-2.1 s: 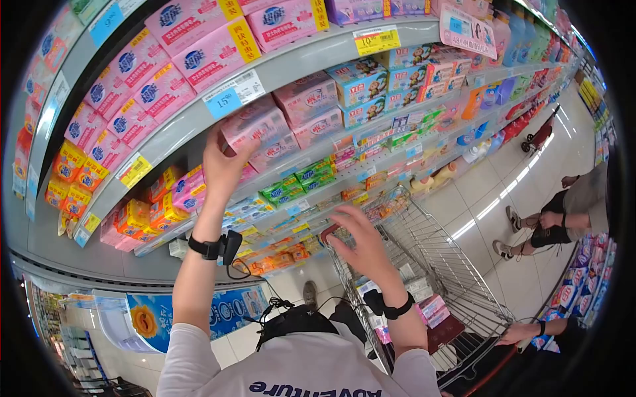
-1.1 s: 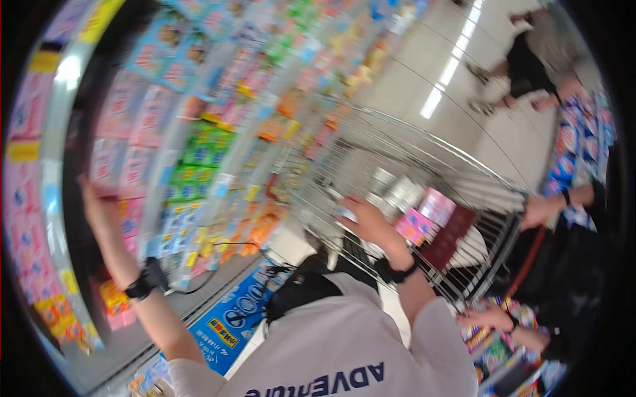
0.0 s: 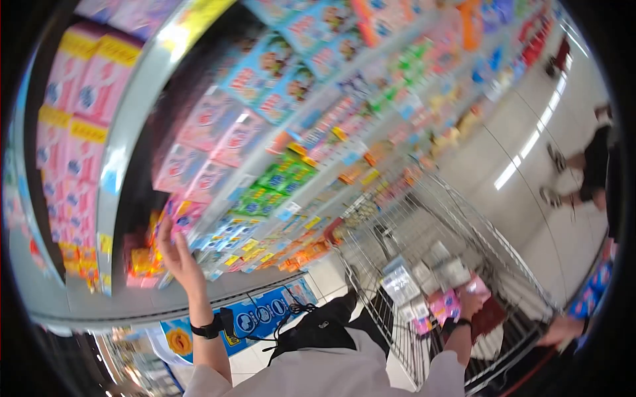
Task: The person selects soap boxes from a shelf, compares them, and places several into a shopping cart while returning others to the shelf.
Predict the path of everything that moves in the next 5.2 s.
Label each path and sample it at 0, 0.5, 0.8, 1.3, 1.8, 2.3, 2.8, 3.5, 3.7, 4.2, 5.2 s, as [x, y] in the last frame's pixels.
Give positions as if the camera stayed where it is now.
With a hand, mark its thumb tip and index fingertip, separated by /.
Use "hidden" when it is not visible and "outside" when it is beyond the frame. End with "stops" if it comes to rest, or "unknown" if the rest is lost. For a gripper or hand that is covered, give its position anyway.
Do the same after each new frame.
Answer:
pale pink soap pack: [477, 290] [484, 285] [331, 319] [162, 306] [129, 294] [117, 239] [116, 216] hidden hidden hidden hidden
pale pink soap pack: [467, 295] [470, 294] [385, 293] [267, 277] [247, 262] [186, 138] [174, 119] hidden hidden hidden hidden
left hand: [178, 233]/[167, 219] [288, 276]/[282, 243] [351, 330]/[350, 263] [227, 305]/[224, 262] [186, 292]/[193, 254] [130, 236]/[138, 218] [122, 198]/[126, 183] [149, 150]/[141, 140] [149, 141]/[142, 133] [151, 128]/[152, 117] [155, 126]/[149, 116]
right hand: [462, 286]/[490, 293] [482, 298]/[484, 284] [357, 333]/[382, 267] [264, 281]/[272, 245] [250, 285]/[259, 235] [213, 166]/[181, 111] [172, 122]/[174, 74] [169, 71]/[160, 54] [177, 66]/[176, 56] [177, 76]/[174, 64] [164, 72]/[169, 54]

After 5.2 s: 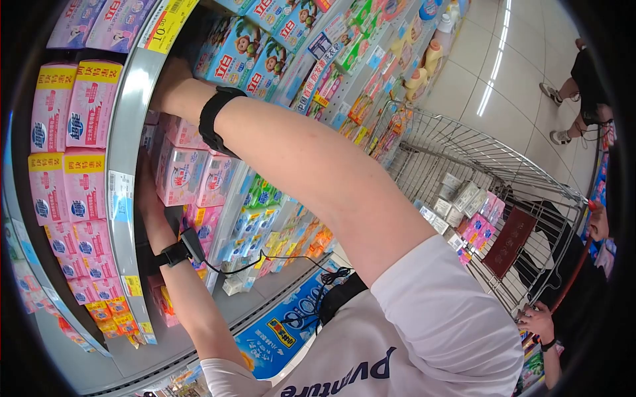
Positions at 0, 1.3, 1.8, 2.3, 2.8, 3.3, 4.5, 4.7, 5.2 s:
pale pink soap pack: hidden [495, 205] [515, 196] [373, 238] [242, 274] [176, 244] [155, 190] [155, 187] hidden
pale pink soap pack: hidden hidden [506, 204] [398, 218] [311, 217] [203, 163] [155, 140] [160, 134] hidden
left hand: [145, 149]/[136, 144] [324, 231]/[321, 220] [366, 222]/[366, 205] [395, 250]/[367, 186] [208, 271]/[227, 249] [175, 267]/[167, 247] [148, 201]/[143, 189] [147, 196]/[141, 187] [151, 168]/[138, 164]
right hand: [140, 93]/[139, 77] [480, 203]/[507, 205] [514, 199]/[525, 193] [385, 269]/[406, 176] [318, 247]/[311, 199] [243, 180]/[182, 134] [149, 135]/[131, 93] [154, 128]/[140, 103] [132, 85]/[137, 68]

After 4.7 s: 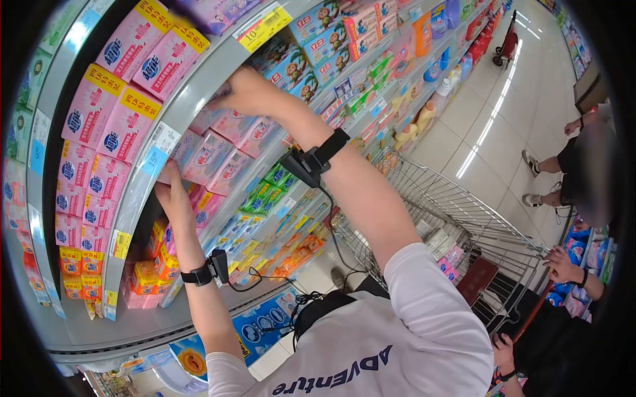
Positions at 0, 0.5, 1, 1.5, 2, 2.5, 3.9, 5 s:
pale pink soap pack: hidden hidden hidden hidden [480, 243] [452, 250] [486, 239] [266, 278]
pale pink soap pack: hidden hidden hidden hidden hidden hidden [483, 249] [381, 277]
left hand: [171, 163]/[161, 155] [175, 142]/[161, 134] [181, 136]/[170, 130] [179, 138]/[171, 132] [223, 225]/[212, 210] [328, 238]/[327, 231] [354, 248]/[360, 236] [283, 252]/[295, 231]
right hand: [207, 106]/[202, 80] [195, 63]/[202, 51] [205, 93]/[199, 67] [198, 97]/[193, 72] [420, 200]/[424, 189] [444, 250]/[458, 253] [484, 244]/[494, 239] [391, 283]/[376, 260]

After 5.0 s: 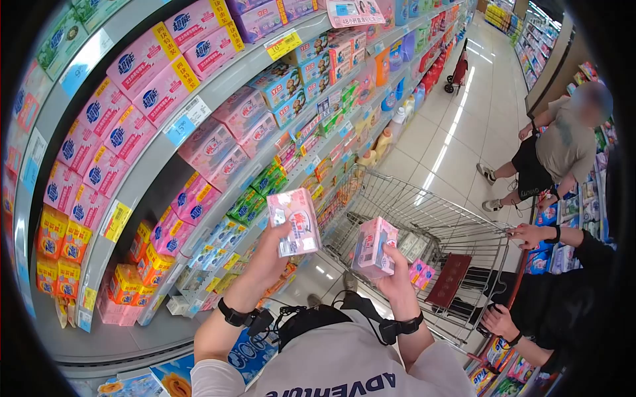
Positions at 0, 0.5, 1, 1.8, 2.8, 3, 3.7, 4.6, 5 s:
pale pink soap pack: [293, 222] [293, 215] [282, 208] [212, 142] [213, 116] [213, 116] hidden hidden hidden
pale pink soap pack: [375, 247] [375, 244] [355, 239] [276, 106] [237, 103] [236, 102] hidden hidden hidden
bright pink soap pack with blue logo: hidden hidden hidden hidden hidden hidden [420, 256] [415, 272] [415, 270]
left hand: [290, 224]/[296, 211] [288, 213]/[285, 200] [268, 220]/[270, 206] [207, 178]/[177, 166] [188, 137]/[185, 137] [188, 137]/[183, 139] [232, 249]/[232, 233] [252, 307]/[250, 300] [269, 322]/[265, 315]
right hand: [386, 247]/[367, 235] [381, 251]/[371, 241] [359, 259]/[355, 224] [298, 111]/[279, 86] [240, 96]/[236, 77] [233, 97]/[231, 74] [348, 266]/[346, 257] [406, 279]/[423, 258] [403, 273]/[426, 261]

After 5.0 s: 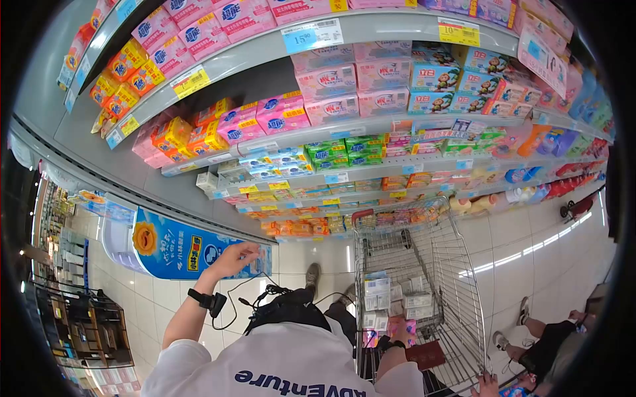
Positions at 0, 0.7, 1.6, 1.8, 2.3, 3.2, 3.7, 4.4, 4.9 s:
bright pink soap pack with blue logo: [401, 330] [428, 314] [172, 172] [146, 167] [141, 161] [143, 159] [147, 128] hidden hidden
bright pink soap pack with blue logo: hidden [406, 301] [266, 201] [242, 159] [239, 96] hidden hidden hidden hidden
left hand: [256, 258]/[259, 249] [364, 311]/[387, 272] [197, 183]/[221, 171] [191, 181]/[199, 156] [171, 160]/[186, 152] [180, 171]/[185, 154] [180, 135]/[187, 119] [212, 151]/[222, 111] [207, 152]/[213, 109]
right hand: [392, 321]/[416, 330] [410, 322]/[437, 297] [260, 221]/[292, 174] [240, 187]/[257, 133] [254, 102]/[235, 79] [264, 76]/[261, 63] [191, 153]/[199, 108] [226, 100]/[232, 85] [232, 96]/[237, 76]

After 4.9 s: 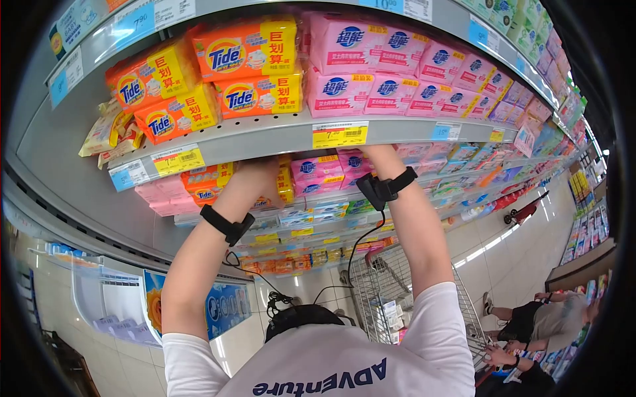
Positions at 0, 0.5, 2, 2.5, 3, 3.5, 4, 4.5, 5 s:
bright pink soap pack with blue logo: hidden hidden [407, 344] [413, 341] [451, 316] [376, 289] [325, 223] [307, 167] hidden
bright pink soap pack with blue logo: hidden hidden hidden [406, 341] [446, 335] [390, 289] [399, 232] [361, 161] hidden
left hand: [279, 207]/[278, 154] [278, 204]/[281, 157] [368, 279]/[373, 266] [369, 295]/[373, 282] [447, 330]/[447, 295] [386, 292]/[362, 264] [308, 216]/[309, 204] [288, 152]/[291, 155] [278, 122]/[276, 124]
right hand: [319, 146]/[319, 122] [318, 163]/[314, 145] [403, 337]/[417, 348] [414, 337]/[420, 348] [450, 327]/[454, 302] [394, 283]/[392, 265] [401, 245]/[413, 202] [372, 178]/[367, 141] [348, 121]/[347, 106]

